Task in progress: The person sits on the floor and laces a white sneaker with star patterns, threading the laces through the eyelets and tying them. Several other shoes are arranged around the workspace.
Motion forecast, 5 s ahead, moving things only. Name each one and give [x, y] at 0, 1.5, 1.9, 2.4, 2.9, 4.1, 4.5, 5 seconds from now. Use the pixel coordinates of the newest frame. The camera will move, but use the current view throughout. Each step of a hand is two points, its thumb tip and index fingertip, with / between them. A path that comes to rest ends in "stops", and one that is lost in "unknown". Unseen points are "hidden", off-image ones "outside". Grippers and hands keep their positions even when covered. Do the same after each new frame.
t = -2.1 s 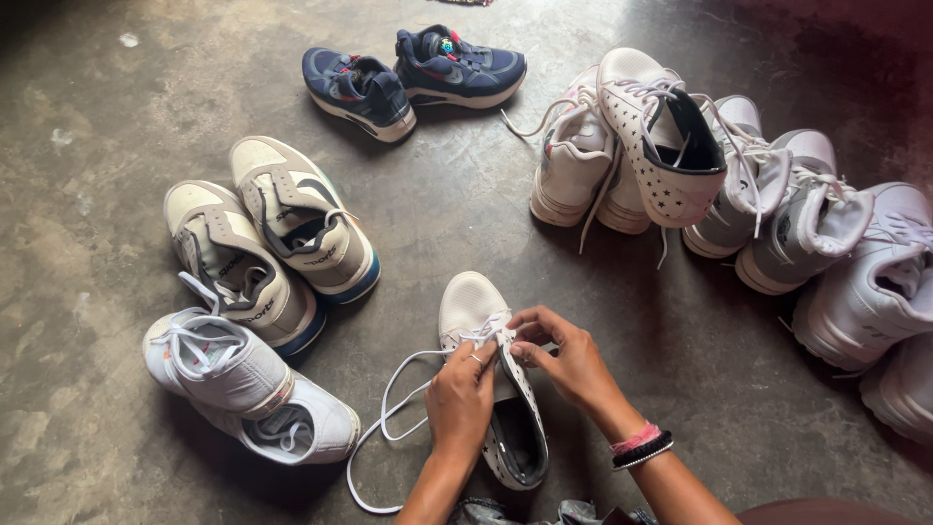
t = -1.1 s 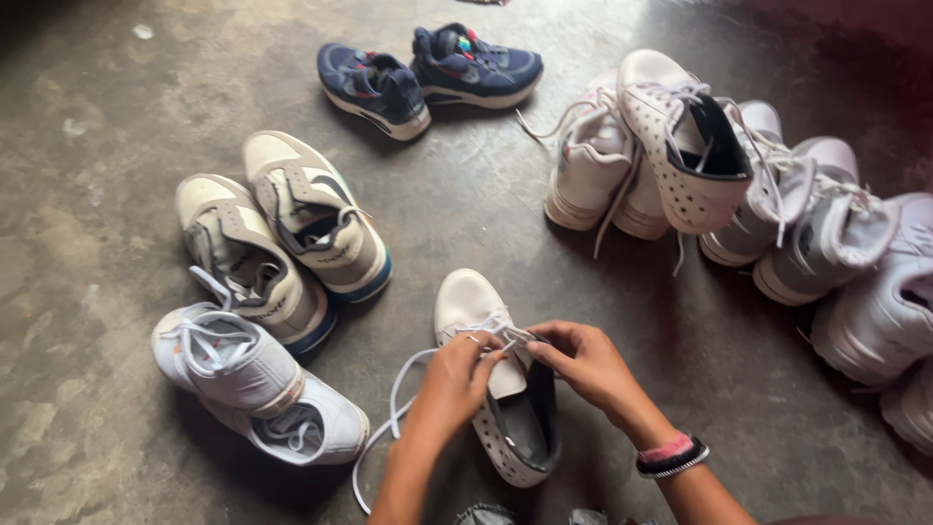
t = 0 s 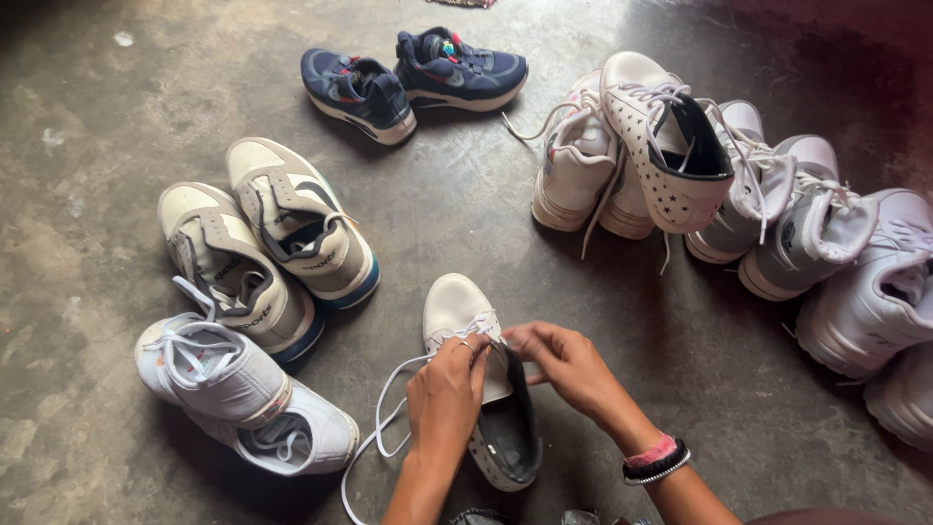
white shoelace: [382, 414] [641, 335] [546, 360] [505, 350] [503, 353] [413, 340] [366, 380] [469, 346]
left hand: [485, 350]/[482, 341] [478, 360]/[452, 349] [477, 379]/[466, 359] [461, 375]/[464, 359] [468, 372]/[467, 359] [292, 311]/[306, 309] [118, 339]/[128, 350] [470, 360]/[453, 348]
right hand: [521, 337]/[504, 332] [886, 246]/[847, 250] [563, 312]/[545, 312] [493, 368]/[494, 360] [491, 366]/[496, 360] [494, 376]/[513, 302] [493, 378]/[519, 295] [495, 402]/[534, 280]

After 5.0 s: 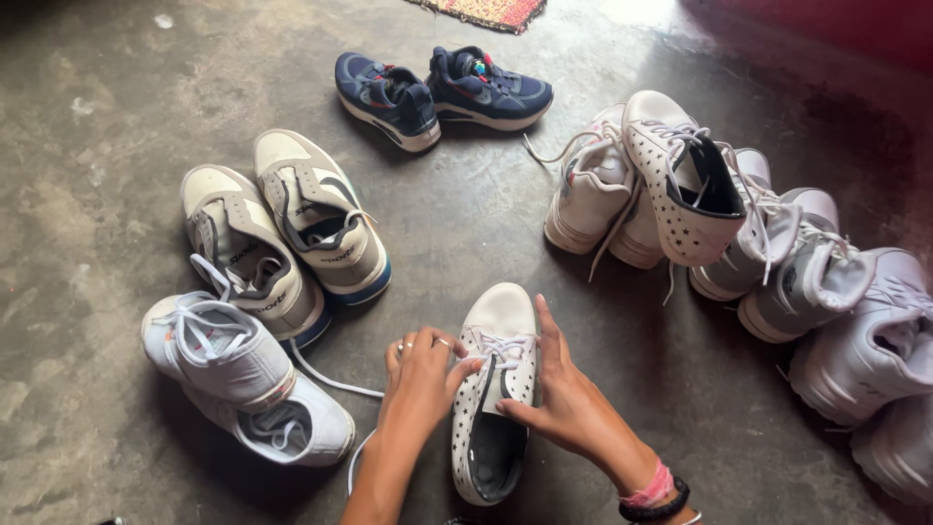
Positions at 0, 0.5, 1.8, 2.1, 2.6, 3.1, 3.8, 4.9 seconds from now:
white star-patterned sneaker: [493, 394] [513, 393] [513, 383] [513, 383] [513, 382] [502, 381] [533, 350] [534, 351]
white shoelace: [474, 351] [464, 349] [442, 388] [440, 387] [440, 388] [437, 388] [558, 319] [532, 319]
left hand: [475, 365]/[458, 352] [417, 322]/[437, 330] [537, 384]/[537, 374] [538, 379]/[529, 374] [535, 373]/[530, 367] [523, 367]/[516, 356] [516, 388]/[477, 331] [515, 370]/[505, 352]
right hand: [499, 407]/[545, 290] [539, 387]/[582, 283] [561, 370]/[571, 304] [561, 366]/[573, 308] [561, 373]/[567, 303] [542, 360]/[535, 352] [617, 296]/[610, 300] [557, 331]/[547, 314]

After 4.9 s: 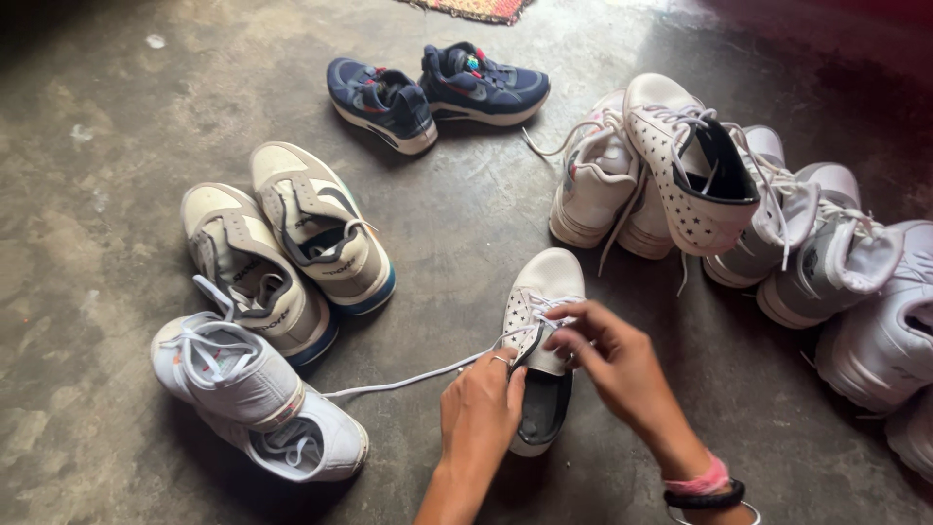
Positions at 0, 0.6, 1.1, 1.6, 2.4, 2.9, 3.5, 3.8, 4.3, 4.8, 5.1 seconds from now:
white star-patterned sneaker: [539, 350] [540, 351] [539, 345] [543, 348] [524, 357] [522, 353] [522, 352] [538, 324] [522, 331] [549, 319] [556, 332]
white shoelace: [536, 318] [531, 327] [530, 324] [537, 314] [466, 326] [495, 328] [480, 338] [486, 350] [500, 334] [428, 309] [467, 334]
left hand: [521, 370]/[510, 351] [506, 363]/[503, 348] [519, 367]/[519, 337] [520, 350]/[518, 329] [408, 306]/[418, 309] [485, 333]/[477, 320] [458, 325]/[451, 365] [460, 352]/[448, 354] [490, 337]/[485, 342] [231, 307]/[259, 344] [324, 304]/[322, 309]
right hand: [562, 330]/[552, 313] [538, 352]/[547, 349] [540, 344]/[548, 339] [545, 342]/[552, 330] [527, 369]/[546, 310] [523, 368]/[565, 307] [543, 360]/[569, 311] [574, 329]/[593, 280] [566, 326]/[567, 291] [588, 309]/[590, 289] [592, 312]/[596, 304]

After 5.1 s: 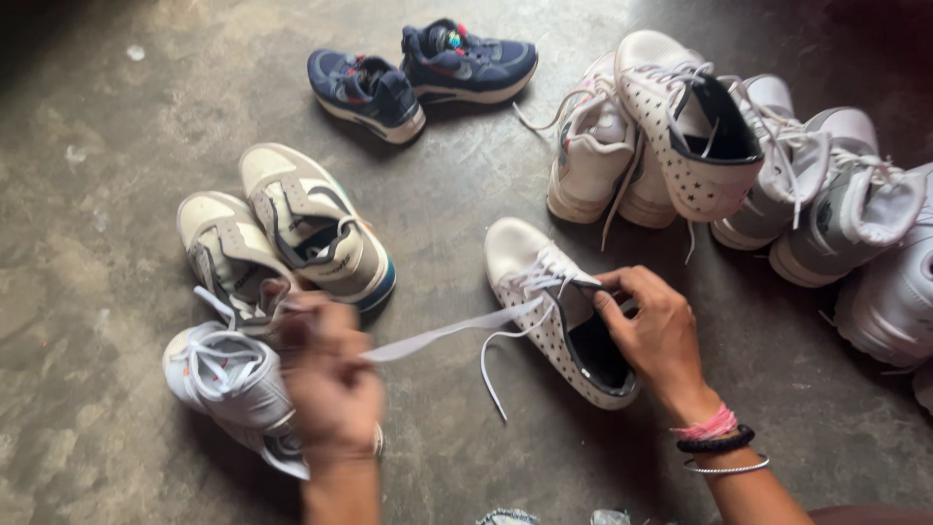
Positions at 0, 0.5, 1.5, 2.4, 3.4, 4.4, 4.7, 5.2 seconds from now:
white star-patterned sneaker: [560, 314] [513, 369] [505, 362] [502, 355] [506, 373] [878, 193] [872, 203] [897, 192]
white shoelace: [466, 324] [462, 330] [463, 332] [513, 328] outside stops
left hand: [317, 307]/[315, 312] [531, 333]/[528, 321] [516, 335]/[499, 331] [497, 359]/[484, 311] [504, 357]/[463, 311] [485, 392]/[481, 385] stops
right hand: [596, 290]/[599, 282] [549, 324]/[548, 318] [536, 340]/[535, 334] [552, 327]/[552, 315] [545, 404]/[550, 331] outside [896, 228]/outside [809, 383]/[844, 327]

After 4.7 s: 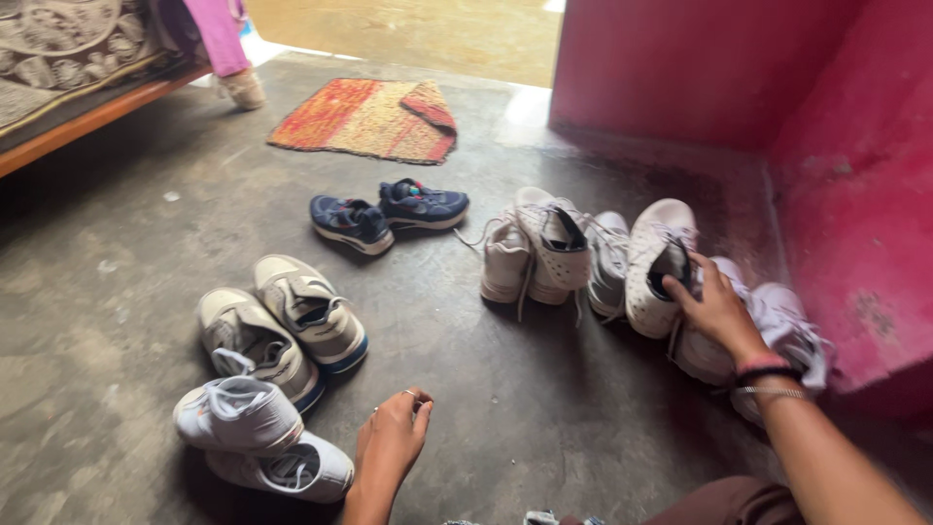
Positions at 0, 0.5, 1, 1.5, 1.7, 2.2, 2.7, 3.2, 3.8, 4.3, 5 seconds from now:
white canvas shoe: [287, 468] [287, 468] [287, 468] [287, 468] [288, 465] [424, 396] [492, 406] [491, 410] [487, 415] [458, 424] [490, 413]
left hand: [428, 403]/[426, 401] [426, 409]/[424, 409] [353, 407]/[342, 397] [325, 430]/[301, 414] [339, 455]/[312, 432] [394, 395]/[387, 373] [494, 447]/[490, 429] [480, 426]/[458, 408] [473, 432]/[460, 419] [480, 479]/[456, 427] [478, 432]/[476, 402]
right hand: [669, 279]/[694, 247] [630, 370]/[642, 333] [560, 441]/[565, 401] [564, 434]/[568, 412] [564, 432]/[567, 409] [561, 421]/[564, 399] [551, 375]/[551, 361] [518, 392]/[520, 380] [554, 467]/[547, 394] [561, 473]/[554, 401] [558, 473]/[554, 392]

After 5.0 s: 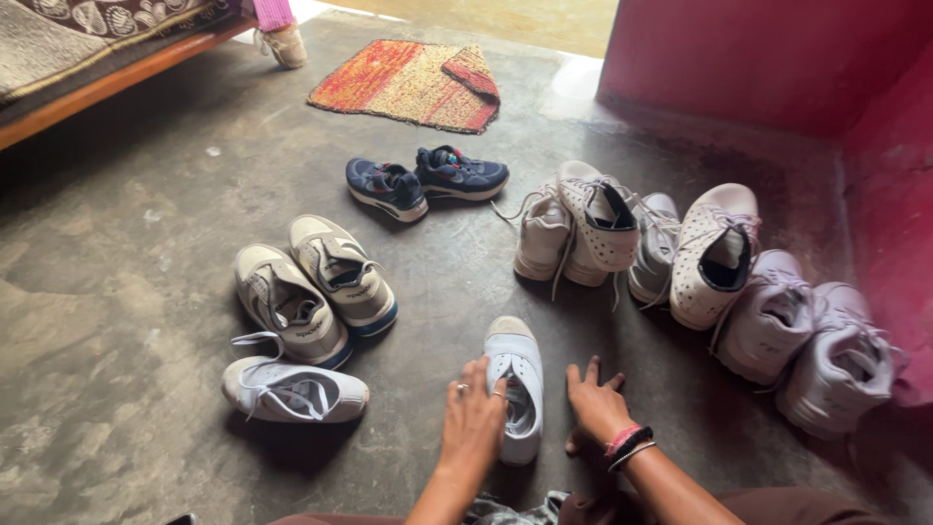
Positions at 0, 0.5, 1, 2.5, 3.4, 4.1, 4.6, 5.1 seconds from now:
flat grey-white shoelace: [518, 408] [518, 401] [568, 354] [622, 340] [623, 343] [612, 338] [609, 334] [606, 332]
left hand: [500, 405]/[500, 376] [511, 384]/[506, 370] [513, 354]/[517, 348] [503, 355]/[502, 351] [507, 380]/[495, 372] [503, 377]/[493, 361] [500, 371]/[494, 361] [494, 378]/[491, 369]
right hand: [574, 453]/[577, 374] [557, 383]/[560, 350] [614, 334]/[599, 338] [523, 346]/[517, 336] [533, 351]/[530, 339] [519, 353]/[515, 346] [512, 358]/[514, 352] [507, 358]/[512, 355]

